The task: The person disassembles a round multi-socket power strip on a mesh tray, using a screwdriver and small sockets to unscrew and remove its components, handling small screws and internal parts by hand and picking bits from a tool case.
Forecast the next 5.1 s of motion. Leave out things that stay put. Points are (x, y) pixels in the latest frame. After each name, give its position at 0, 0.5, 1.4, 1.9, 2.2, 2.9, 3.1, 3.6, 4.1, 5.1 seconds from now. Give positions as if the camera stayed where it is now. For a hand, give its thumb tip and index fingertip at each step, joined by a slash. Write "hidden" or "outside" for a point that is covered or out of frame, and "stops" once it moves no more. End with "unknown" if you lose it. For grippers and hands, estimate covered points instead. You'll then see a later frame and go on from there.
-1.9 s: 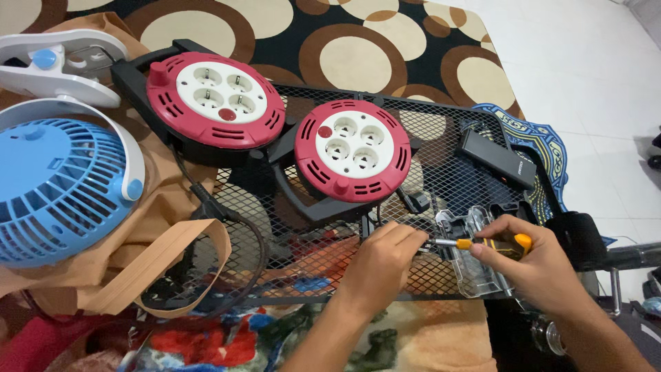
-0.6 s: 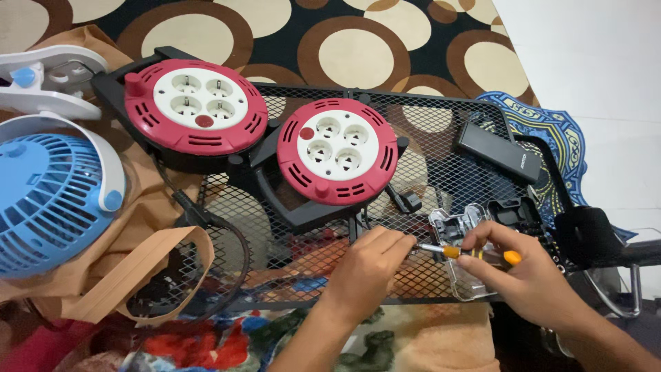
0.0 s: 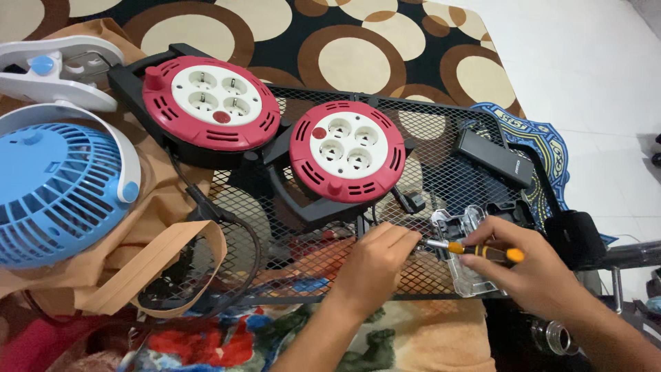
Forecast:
orange and black T-handle screwdriver: (476, 250) (475, 259) (474, 248) (467, 246) (469, 260) (486, 244) (476, 250) (506, 222) (449, 172) (454, 173)
left hand: (401, 253)/(416, 237) (400, 254)/(417, 236) (403, 254)/(415, 236) (401, 255)/(411, 234) (397, 255)/(413, 238) (396, 254)/(418, 232) (396, 256)/(418, 230) (395, 255)/(415, 239) (398, 256)/(415, 238) (413, 264)/(416, 240)
right hand: (466, 261)/(469, 250) (468, 277)/(469, 262) (465, 259)/(470, 253) (460, 247)/(462, 246) (462, 279)/(467, 266) (484, 255)/(488, 235) (469, 265)/(475, 240) (497, 238)/(503, 213) (440, 191)/(442, 162) (427, 258)/(426, 248)

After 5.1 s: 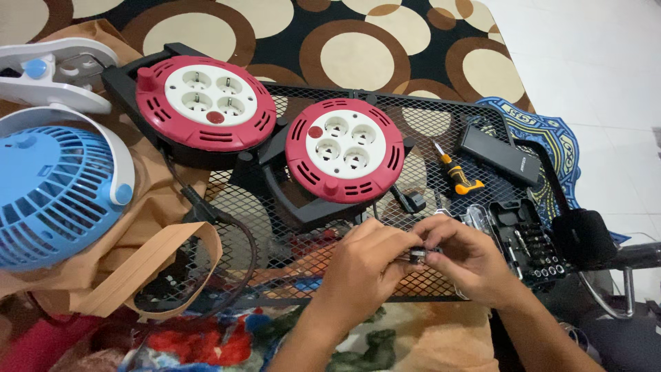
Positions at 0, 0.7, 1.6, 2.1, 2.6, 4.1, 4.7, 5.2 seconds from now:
small black plug insert with metal pins: (417, 253) (382, 257) (378, 249) (376, 255) (375, 246) (377, 257) (385, 259) (388, 257)
left hand: (413, 264)/(416, 241) (365, 266)/(379, 244) (379, 258)/(381, 236) (389, 267)/(379, 244) (381, 257)/(377, 235) (377, 270)/(379, 248) (383, 275)/(381, 251) (385, 273)/(384, 247)
right hand: (429, 258)/(429, 248) (399, 260)/(398, 254) (397, 256)/(391, 244) (392, 262)/(389, 246) (393, 263)/(393, 252) (394, 259)/(393, 253) (395, 254)/(399, 250) (398, 253)/(400, 244)

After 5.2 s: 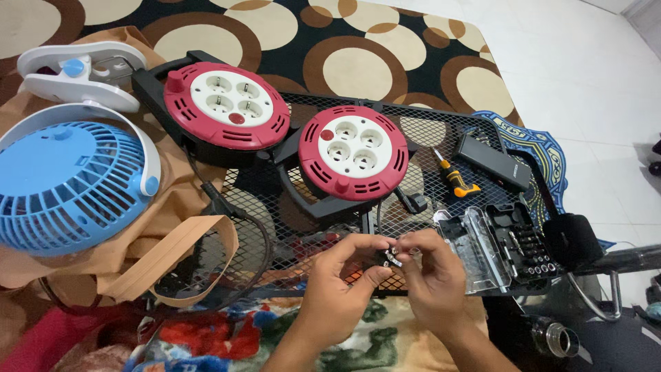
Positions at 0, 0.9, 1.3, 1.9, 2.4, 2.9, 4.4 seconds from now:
small black plug insert with metal pins: (390, 256) (399, 256) (400, 258) (405, 253) (407, 247) (404, 244) (428, 255)
left hand: (388, 270)/(388, 246) (410, 273)/(395, 245) (404, 270)/(398, 249) (403, 265)/(402, 243) (403, 259)/(403, 234) (407, 255)/(399, 232) (424, 269)/(428, 244)
right hand: (399, 254)/(402, 245) (407, 266)/(412, 253) (411, 257)/(406, 251) (416, 256)/(412, 249) (425, 245)/(416, 243) (421, 256)/(415, 254) (438, 256)/(437, 251)

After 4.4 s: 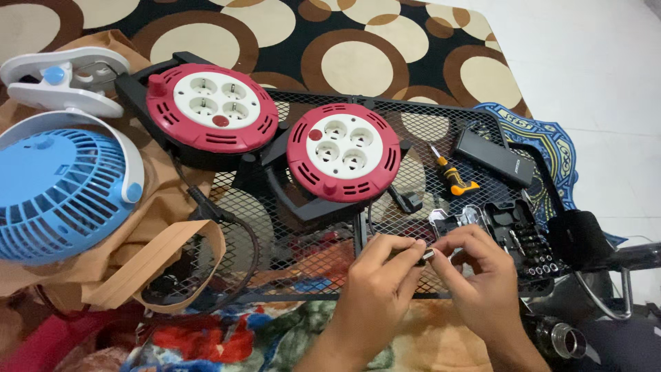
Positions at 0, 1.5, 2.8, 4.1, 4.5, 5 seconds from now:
small black plug insert with metal pins: (424, 255) (414, 239) (401, 244) stops
left hand: (419, 271)/(422, 245) (415, 254)/(407, 229) (400, 255)/(397, 233) (403, 253)/(398, 232) stops
right hand: (436, 256)/(435, 251) (426, 245)/(429, 242) (412, 248)/(417, 246) (417, 248)/(419, 248) stops

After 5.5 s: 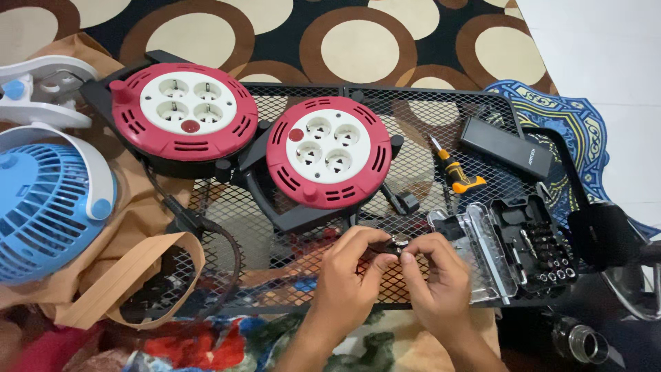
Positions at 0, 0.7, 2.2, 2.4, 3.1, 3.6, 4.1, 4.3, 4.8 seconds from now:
small black plug insert with metal pins: (396, 245) (408, 250) (408, 243) (406, 244) (418, 243) (415, 244) (404, 246) (401, 246) (395, 239)
left hand: (391, 256)/(385, 239) (400, 261)/(400, 243) (401, 251)/(397, 233) (400, 253)/(398, 234) (408, 254)/(404, 235) (408, 255)/(406, 237) (405, 259)/(401, 236) (401, 257)/(399, 235) (395, 254)/(392, 231)
right hand: (408, 254)/(409, 253) (421, 257)/(422, 256) (415, 260)/(425, 241) (413, 260)/(421, 241) (430, 253)/(435, 248) (431, 253)/(436, 246) (418, 255)/(425, 247) (413, 255)/(421, 248) (405, 249)/(408, 239)

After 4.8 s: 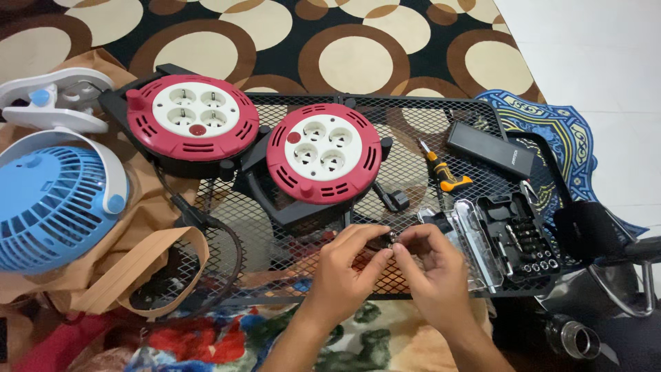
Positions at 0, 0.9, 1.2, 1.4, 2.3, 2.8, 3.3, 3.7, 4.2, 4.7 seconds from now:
small black plug insert with metal pins: (387, 239) (386, 242) (390, 241) (389, 242) (384, 241) (385, 240) (386, 243) (371, 243) (372, 246) (385, 244)
thin silver metal rod tool: (474, 252) (474, 252) (474, 252) (474, 252) (474, 252) (474, 252) (474, 252) (474, 252) (490, 231) (459, 253)
left hand: (386, 251)/(384, 230) (383, 249)/(377, 227) (387, 252)/(379, 229) (385, 253)/(379, 231) (380, 252)/(378, 227) (379, 251)/(379, 230) (381, 254)/(377, 230) (372, 254)/(365, 231) (371, 257)/(368, 234) (386, 254)/(383, 233)
right hand: (398, 249)/(401, 240) (402, 267)/(408, 243) (403, 256)/(403, 241) (403, 255)/(404, 239) (394, 251)/(397, 237) (397, 247)/(400, 234) (398, 256)/(401, 232) (463, 254)/(479, 235) (489, 244)/(497, 227) (470, 252)/(462, 243)

